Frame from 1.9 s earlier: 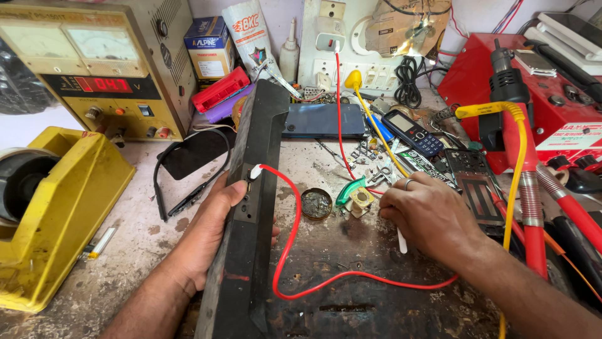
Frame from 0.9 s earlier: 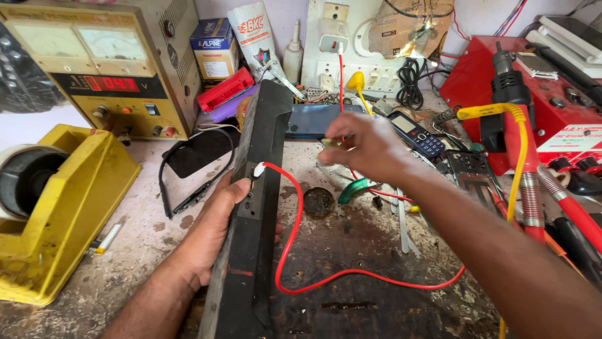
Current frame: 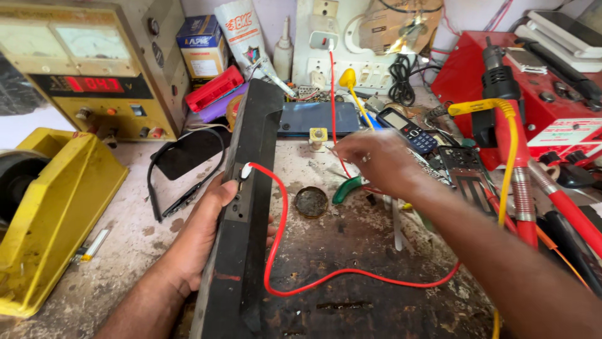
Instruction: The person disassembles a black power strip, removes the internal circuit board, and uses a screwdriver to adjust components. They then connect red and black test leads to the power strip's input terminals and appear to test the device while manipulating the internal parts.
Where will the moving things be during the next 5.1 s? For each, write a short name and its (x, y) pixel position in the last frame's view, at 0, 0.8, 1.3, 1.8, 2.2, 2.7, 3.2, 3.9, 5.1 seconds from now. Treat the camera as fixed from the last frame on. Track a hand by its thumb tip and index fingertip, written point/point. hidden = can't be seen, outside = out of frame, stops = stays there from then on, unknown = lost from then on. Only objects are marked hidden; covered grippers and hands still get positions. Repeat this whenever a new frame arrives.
long black power strip (soundbar-like device): (241, 207) (241, 211) (244, 212) (241, 214) (245, 214) (268, 182) (275, 171) (268, 161) (271, 219)
green-handled screwdriver: (432, 201) (432, 201) (426, 194) (462, 156) (410, 210) (358, 169) (318, 188) (317, 187) hidden
red cable with white plug: (307, 285) (307, 285) (307, 285) (307, 285) (305, 285) (292, 312) (286, 301) (279, 309) (340, 222)
left hand: (230, 181)/(252, 179) (231, 184)/(250, 177) (235, 185)/(254, 185) (227, 184)/(261, 205) (233, 188)/(260, 186) (236, 181)/(262, 126) (234, 170)/(267, 117) (213, 177)/(258, 110) (240, 204)/(244, 201)
right hand: (339, 152)/(331, 147) (404, 172)/(405, 166) (435, 205)/(438, 191) (506, 151)/(485, 140) (421, 194)/(393, 187) (351, 186)/(336, 143) (320, 198)/(308, 153) (319, 197)/(307, 152) (364, 230)/(352, 199)

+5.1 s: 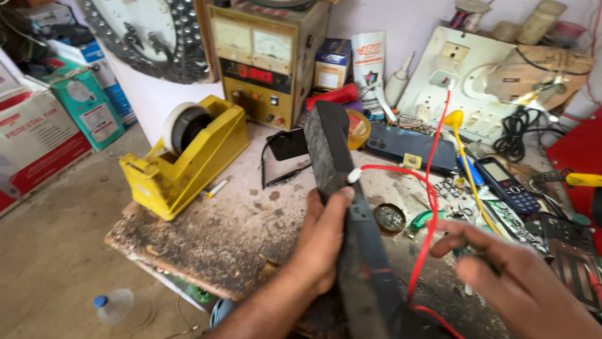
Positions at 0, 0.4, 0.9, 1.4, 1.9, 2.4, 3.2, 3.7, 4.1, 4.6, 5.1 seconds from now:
long black power strip (soundbar-like device): (357, 217) (370, 237) (377, 222) (367, 241) (364, 282) (374, 260) stops
green-handled screwdriver: hidden (485, 284) (510, 292) (535, 310) (534, 331) (550, 211) (459, 138) (441, 134) (441, 133) (511, 141) (402, 147)
red cable with white plug: (428, 240) (461, 256) (487, 247) (488, 243) (469, 283) (478, 261) stops
blue smartphone: (410, 148) (410, 148) (410, 148) (410, 148) (410, 148) (410, 148) (408, 146) (397, 147) stops
dark component clustered with screws and metal bits: hidden hidden hidden hidden hidden hidden (426, 128) (422, 136) (424, 140) (481, 142) (368, 145)
left hand: (347, 191)/(344, 192) (353, 202)/(341, 199) (371, 209)/(353, 197) (319, 211)/(332, 253) (250, 194)/(259, 220) (380, 154)/(371, 135) (358, 150)/(358, 140) (358, 159)/(353, 141) (360, 164)/(357, 148) (360, 151)/(362, 138) (365, 149)/(382, 135)
right hand: (450, 257)/(439, 226) (452, 292)/(449, 284) (454, 323)/(505, 275) (475, 326)/(502, 306) outside/(507, 316) (516, 210)/(506, 197) (443, 147)/(443, 140) (428, 152)/(437, 138) (430, 154)/(431, 133) (477, 158)/(501, 141) (375, 167)/(375, 134)

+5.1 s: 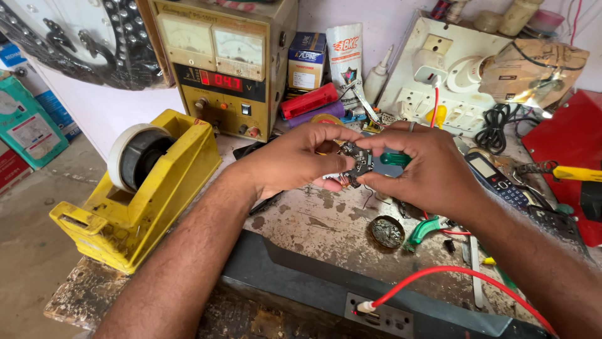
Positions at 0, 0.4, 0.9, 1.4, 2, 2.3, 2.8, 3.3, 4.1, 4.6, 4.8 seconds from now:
green-handled screwdriver: (393, 159) (392, 157) (402, 151) (399, 149) (361, 198) (371, 189) (392, 154) (401, 144) (398, 148) (397, 143) (395, 143)
dark component clustered with screws and metal bits: (356, 160) (347, 147) (348, 151) (348, 153) (342, 138) (341, 137) (348, 145) stops
left hand: (353, 165)/(369, 145) (342, 149)/(354, 131) (340, 144)/(353, 136) (338, 145)/(353, 136) (333, 136)/(344, 120) (334, 139)/(345, 120) (335, 143)/(353, 125) (337, 152)/(359, 120) (342, 150)/(360, 122) (344, 147)/(357, 128) (348, 151)/(361, 127)
right hand: (365, 184)/(362, 145) (362, 163)/(369, 145) (374, 155)/(366, 140) (376, 155)/(372, 145) (350, 213)/(347, 205) (351, 200)/(348, 194) (364, 158)/(367, 136) (373, 155)/(372, 133) (368, 156)/(373, 129) (365, 155)/(367, 127) (363, 158)/(366, 127)

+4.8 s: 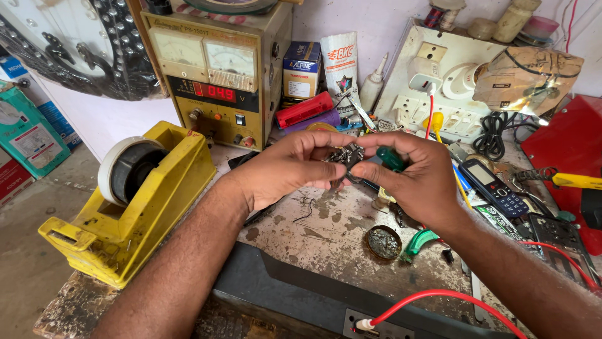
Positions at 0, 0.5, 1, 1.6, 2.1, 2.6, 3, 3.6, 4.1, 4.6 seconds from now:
long black power strip (soundbar-like device): (376, 316) (376, 316) (376, 316) (376, 316) (376, 316) (376, 316) (376, 316) (376, 316) (383, 331) (388, 330)
green-handled screwdriver: (389, 158) (392, 163) (394, 158) (398, 149) (384, 153) (364, 211) (438, 214) (454, 338) (450, 326) (451, 334)
dark component clustered with screws and metal bits: (346, 159) (345, 163) (345, 157) (345, 162) (343, 167) (323, 168) (314, 202) (305, 213) stops
left hand: (342, 167)/(355, 143) (343, 170)/(358, 152) (334, 143)/(356, 163) (334, 145)/(360, 162) (336, 156)/(355, 171) (326, 179)/(321, 176) (308, 221)/(324, 194) outside/(363, 253) outside/(371, 272) outside/(375, 267)
right hand: (358, 173)/(361, 143) (360, 174)/(361, 153) (366, 162)/(364, 138) (370, 152)/(364, 144) (364, 163)/(359, 156) (357, 224)/(358, 220) (410, 231)/(401, 218) outside/(419, 335) outside/(408, 333) outside/(407, 329)

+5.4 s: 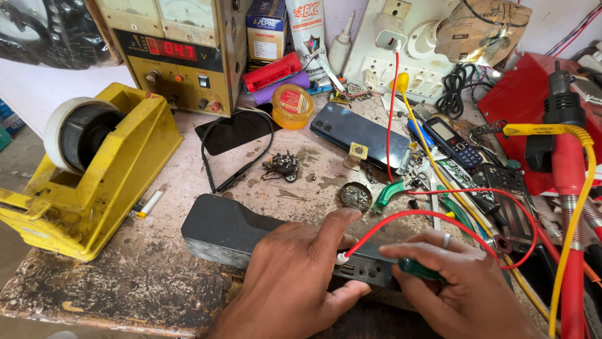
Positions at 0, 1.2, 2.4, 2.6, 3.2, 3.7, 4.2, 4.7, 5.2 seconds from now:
long black power strip (soundbar-like device): (362, 266) (359, 275) (359, 269) (358, 268) (361, 270) (353, 262) stops
green-handled screwdriver: (419, 269) (418, 249) (413, 248) (411, 258) (415, 262) (409, 258) (408, 261) (410, 266) (469, 107)
left hand: (362, 294)/(351, 210) (360, 305)/(347, 220) (357, 297)/(343, 216) (358, 298)/(344, 221) (360, 297)/(347, 226) (359, 291)/(313, 211) (359, 290)/(304, 219) (360, 290)/(305, 227) (352, 291)/(315, 238)
right hand: (405, 284)/(391, 254) (429, 267)/(437, 216) (424, 269)/(416, 205) (420, 271)/(407, 204) (405, 277)/(398, 205) (411, 273)/(424, 233) (412, 277)/(425, 234) (427, 276)/(425, 241) (429, 147)/(417, 129)

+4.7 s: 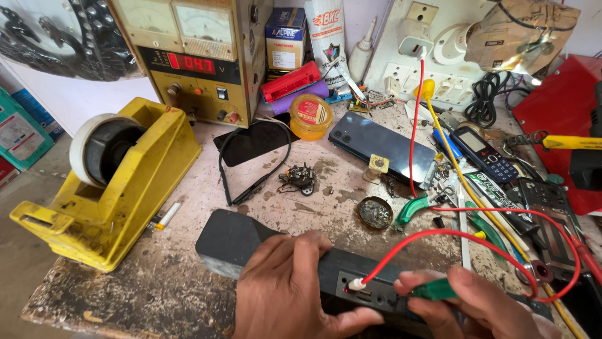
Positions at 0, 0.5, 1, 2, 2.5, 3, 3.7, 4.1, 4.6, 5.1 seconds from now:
long black power strip (soundbar-like device): (367, 284) (370, 292) (370, 290) (364, 300) stops
green-handled screwdriver: (432, 290) (497, 122) (340, 198) (351, 240) (358, 230) (349, 240) (342, 240) (349, 197) (353, 200) (355, 239)
left hand: (377, 316)/(320, 247) (368, 318)/(330, 260) (354, 313)/(328, 263) (351, 319)/(297, 242) (350, 318)/(308, 249) (350, 317)/(309, 251) (350, 317)/(307, 251) (350, 320)/(294, 228) (353, 320)/(304, 238) (350, 321)/(334, 273)
right hand: (451, 302)/(448, 264) (452, 163)/(440, 145) (341, 214)/(333, 202) (348, 278)/(347, 268) (359, 263)/(351, 255) (348, 275)/(346, 267) (347, 280)/(345, 267) (363, 199)/(342, 183) (368, 202)/(348, 166) (370, 251)/(337, 222)

